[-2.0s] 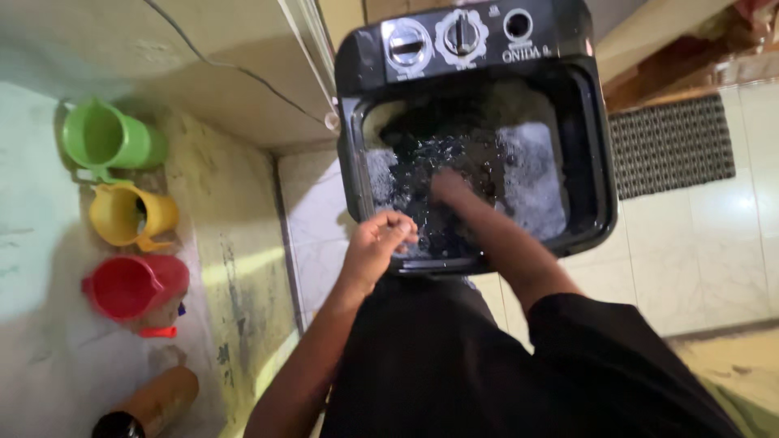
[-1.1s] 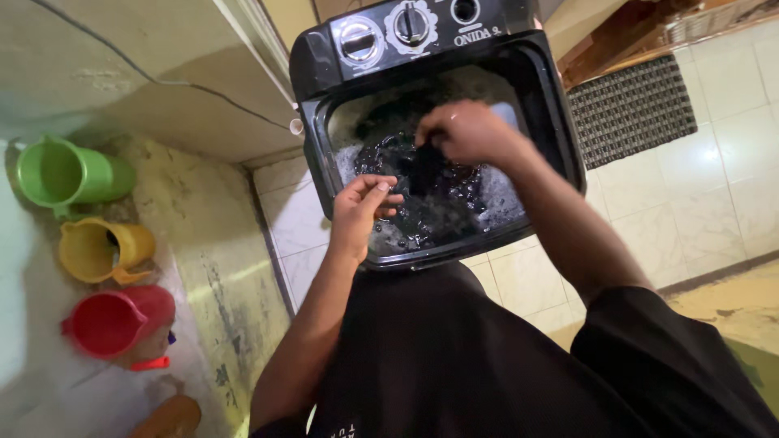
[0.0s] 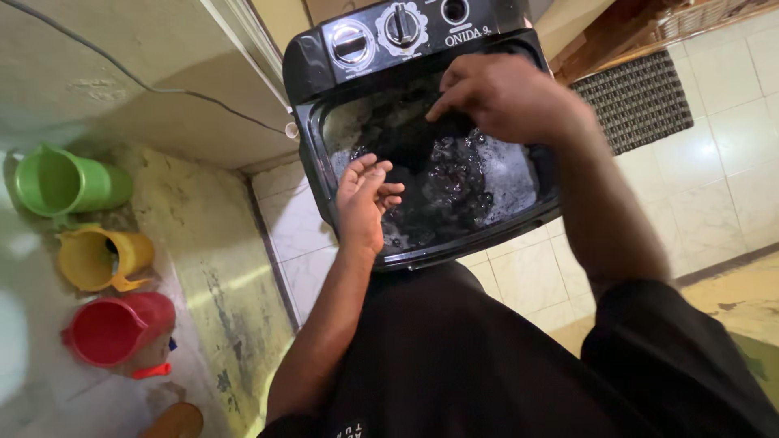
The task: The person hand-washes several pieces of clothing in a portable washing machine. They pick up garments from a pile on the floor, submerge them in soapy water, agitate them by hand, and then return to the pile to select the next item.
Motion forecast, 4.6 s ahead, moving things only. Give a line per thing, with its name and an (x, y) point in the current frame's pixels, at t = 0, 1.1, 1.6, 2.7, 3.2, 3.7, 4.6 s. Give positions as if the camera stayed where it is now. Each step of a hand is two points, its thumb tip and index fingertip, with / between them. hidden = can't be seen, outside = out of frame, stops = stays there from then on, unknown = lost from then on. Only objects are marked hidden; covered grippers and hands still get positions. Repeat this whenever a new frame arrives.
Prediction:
dark wet garment: (424, 148) (447, 124) (418, 179) (422, 173) (424, 173) (426, 159) (432, 162)
left hand: (377, 170)/(374, 158) (382, 173)/(387, 170) (378, 212)/(386, 212) (381, 198)/(390, 193) (389, 200)/(397, 199) (394, 196)/(402, 190) (395, 193)/(400, 190)
right hand: (467, 111)/(433, 114) (495, 73)/(466, 73) (425, 170)/(421, 164) (424, 155)/(421, 153) (434, 174)/(420, 163) (458, 128)/(439, 126) (474, 135)/(451, 134)

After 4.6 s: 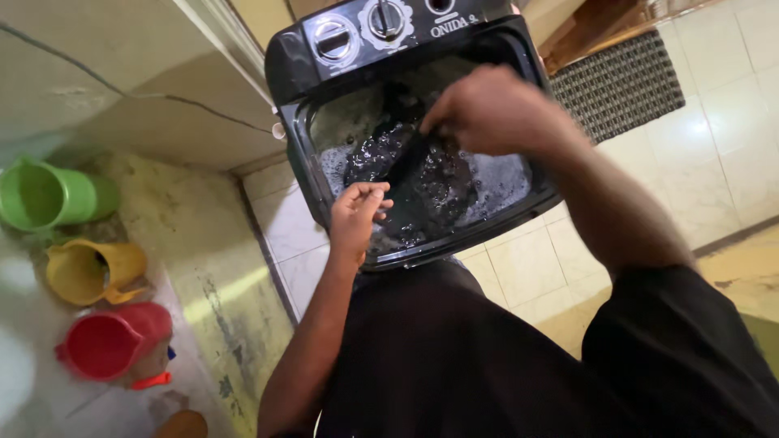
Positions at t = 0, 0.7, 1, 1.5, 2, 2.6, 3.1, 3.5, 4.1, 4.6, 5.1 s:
dark wet garment: (416, 158) (409, 190) (412, 177) (403, 157) (407, 176) (419, 167) (419, 167) (419, 167) (419, 167) (419, 167) hidden
left hand: (379, 192)/(385, 188) (375, 204)/(379, 197) (356, 190)/(362, 189) (368, 182)/(372, 180) (365, 226)/(370, 225) (444, 232)/(449, 231) (422, 207)/(413, 189) (422, 178)/(425, 183) (555, 258)/(558, 250) (703, 102)/(698, 94) outside
right hand: (455, 130)/(433, 129) (402, 172)/(402, 170) (435, 157)/(416, 152) (425, 126)/(412, 121) (442, 151)/(436, 147) (507, 157)/(499, 152) (465, 178)/(442, 161) (596, 213)/(586, 224) (664, 217)/(658, 215) outside outside

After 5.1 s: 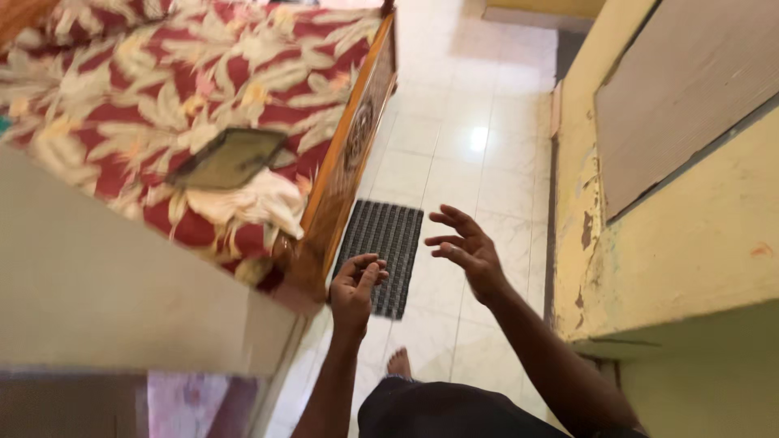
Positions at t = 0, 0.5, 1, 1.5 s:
left hand: (374, 266)/(376, 258) (421, 104)/(428, 107) outside/(456, 3) outside
right hand: (442, 247)/(443, 207) (473, 98)/(478, 80) outside outside

